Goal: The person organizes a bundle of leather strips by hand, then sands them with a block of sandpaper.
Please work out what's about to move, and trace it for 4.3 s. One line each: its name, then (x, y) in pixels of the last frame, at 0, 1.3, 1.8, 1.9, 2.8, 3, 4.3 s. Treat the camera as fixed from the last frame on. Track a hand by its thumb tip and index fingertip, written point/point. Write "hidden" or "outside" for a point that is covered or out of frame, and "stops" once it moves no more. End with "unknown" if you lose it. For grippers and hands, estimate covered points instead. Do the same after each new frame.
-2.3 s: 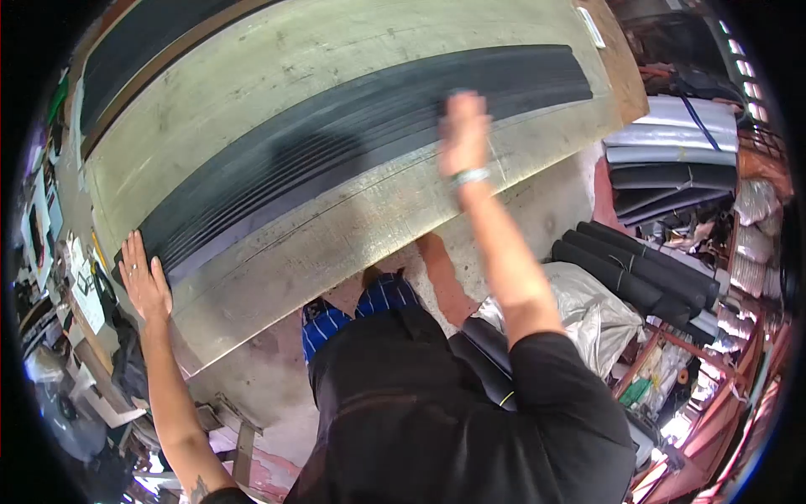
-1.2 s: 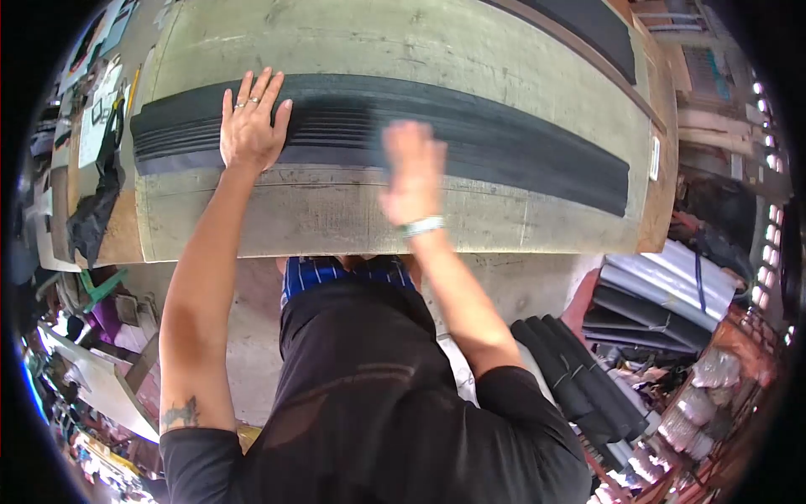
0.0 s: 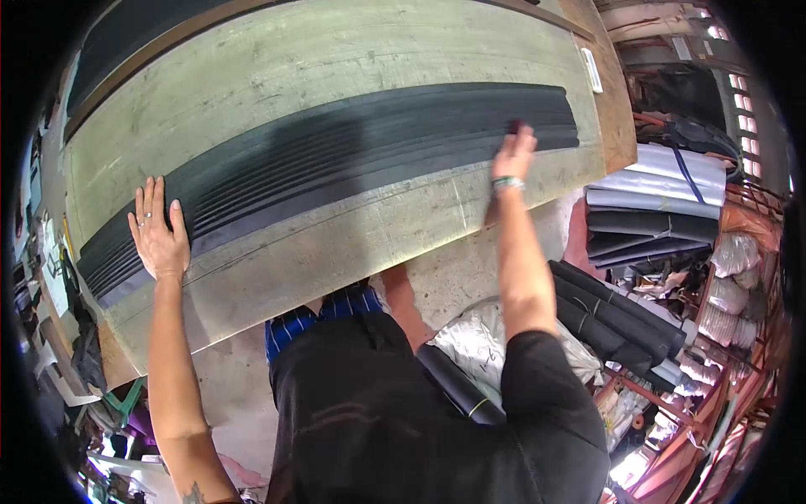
bundle of black leather strips: (346, 147) (350, 141) (296, 156) (286, 166) (272, 172) (247, 182) (267, 177)
sandpaper block: (514, 131) (366, 172) (258, 202) (352, 149) (204, 206) (409, 97) (197, 229)
right hand: (513, 136)/(513, 124) (401, 173)/(401, 132) (321, 189)/(302, 144) (361, 163)/(345, 129) (248, 208)/(217, 168) (371, 130)/(365, 109) (238, 230)/(211, 189)

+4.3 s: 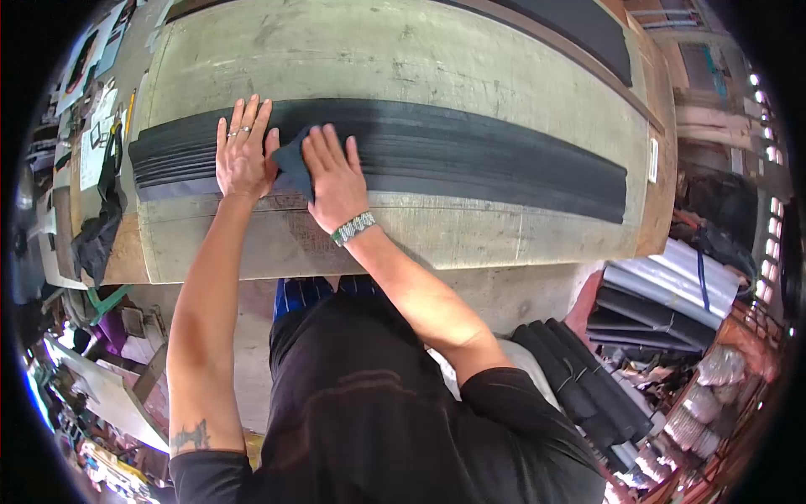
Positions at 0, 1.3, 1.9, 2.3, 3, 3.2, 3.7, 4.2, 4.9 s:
bundle of black leather strips: (378, 147) (455, 159) (305, 138) (253, 151) (277, 145) (309, 142) (383, 146) (350, 143) (306, 142)
sandpaper block: (295, 164) (532, 196) (360, 148) (373, 149) (369, 136) (405, 133) (264, 158) (289, 128) (473, 113)
left hand: (273, 130)/(266, 101) (281, 133)/(271, 105) (270, 136)/(262, 104) (118, 150)/(122, 127) (127, 150)/(131, 123) (142, 144)/(151, 116) (202, 138)/(197, 109) stops
right hand: (334, 183)/(327, 134) (518, 201)/(537, 182) (353, 158)/(366, 127) (365, 156)/(375, 127) (366, 148)/(378, 114) (401, 143)/(416, 112) (295, 181)/(282, 131) (301, 151)/(293, 113) (441, 118)/(447, 114)

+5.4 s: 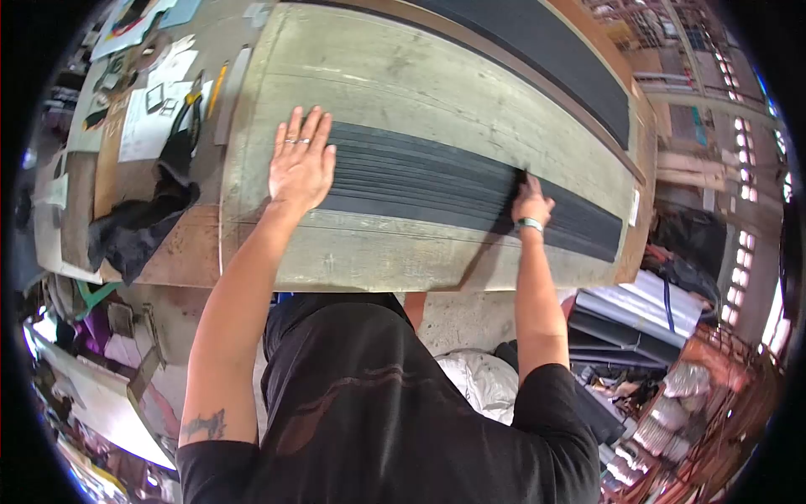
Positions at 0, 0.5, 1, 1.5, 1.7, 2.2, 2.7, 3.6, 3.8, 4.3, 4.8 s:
bundle of black leather strips: (453, 185) (449, 187) (445, 189) (438, 187) (443, 189) (445, 188) (446, 188) (453, 190) (446, 190) (465, 191) (479, 193)
sandpaper block: (528, 183) (517, 183) (522, 189) (507, 189) (359, 172) (356, 199) (390, 194) (380, 203) (515, 215) (533, 226) (554, 233)
right hand: (508, 184)/(511, 166) (486, 177)/(494, 165) (504, 189)/(506, 179) (487, 195)/(500, 181) (379, 198)/(379, 163) (376, 224)/(371, 187) (403, 216)/(403, 182) (394, 227)/(404, 194) (503, 221)/(519, 219) (524, 225)/(536, 237) (544, 233)/(556, 238)

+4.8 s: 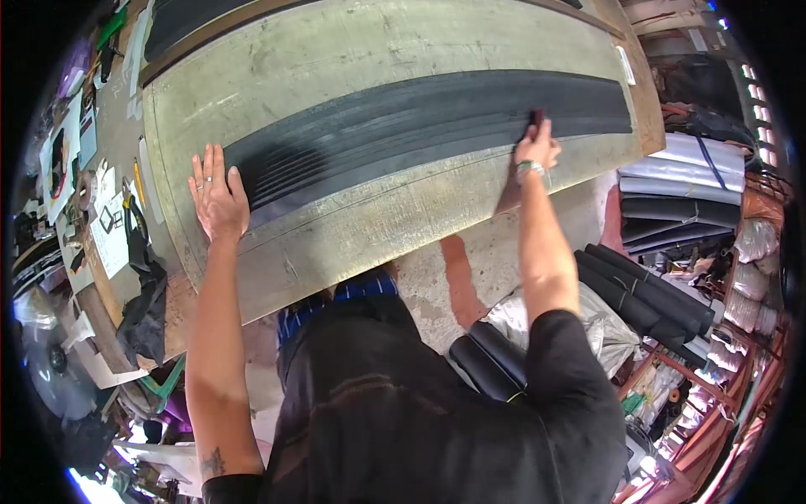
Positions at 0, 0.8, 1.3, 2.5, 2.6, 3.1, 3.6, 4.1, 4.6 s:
bundle of black leather strips: (409, 121) (412, 122) (395, 128) (367, 138) (365, 139) (356, 140) (361, 135) (411, 126) (370, 138)
sandpaper block: (536, 122) (404, 169) (348, 196) (495, 128) (461, 113) (481, 92) (459, 85) (447, 114) (485, 90)
right hand: (526, 128)/(543, 127) (432, 186)/(420, 146) (372, 209)/(349, 176) (490, 143)/(494, 123) (452, 135)/(458, 110) (482, 99)/(493, 91) (460, 97)/(460, 85) (448, 141)/(452, 110) (480, 98)/(473, 82)

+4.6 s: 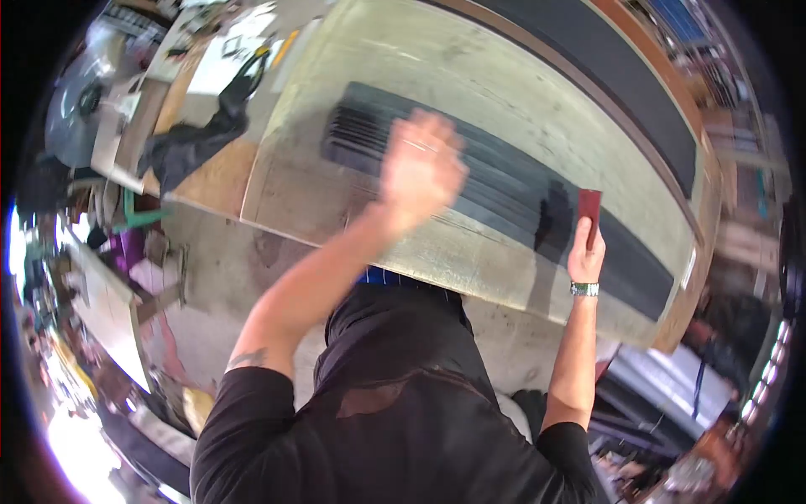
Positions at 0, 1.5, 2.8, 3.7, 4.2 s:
bundle of black leather strips: (497, 183) (485, 193) (495, 193) (479, 193) (494, 180)
left hand: (460, 159)/(453, 138) (537, 213)/(536, 176) (548, 232)/(541, 199) (541, 227)/(533, 193) (536, 216)/(539, 178)
right hand: (583, 218)/(584, 202) (393, 169)/(360, 158) (456, 188)/(418, 172) (388, 155)/(357, 136) (325, 95)/(320, 72)

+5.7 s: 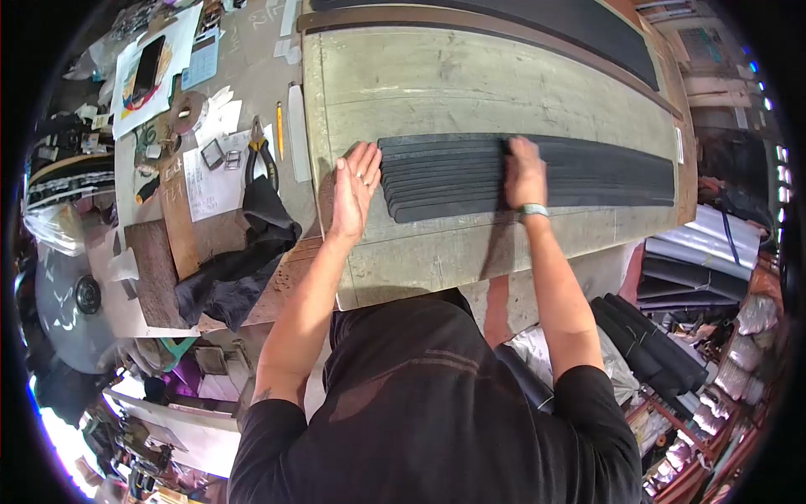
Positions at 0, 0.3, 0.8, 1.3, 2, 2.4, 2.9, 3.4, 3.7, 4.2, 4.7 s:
sandpaper block: (514, 149) (392, 150) (411, 149) (422, 150) (433, 144) (397, 148) (408, 147) (416, 167) (564, 164) (580, 157) (584, 168)
left hand: (335, 157)/(364, 142) (340, 154)/(368, 142) (339, 153)/(368, 142) (373, 154)/(365, 139) (393, 164)/(383, 138) (384, 166)/(377, 142) (391, 165)/(381, 144) (386, 164)/(382, 147) (414, 183)/(403, 152) stops
right hand: (514, 162)/(512, 140) (396, 171)/(393, 147) (403, 174)/(400, 147) (421, 172)/(419, 148) (436, 165)/(431, 143) (394, 174)/(388, 153) (406, 169)/(402, 143) (425, 193)/(417, 164) (554, 167)/(560, 156) (573, 160)/(575, 149) (577, 178)/(583, 161)

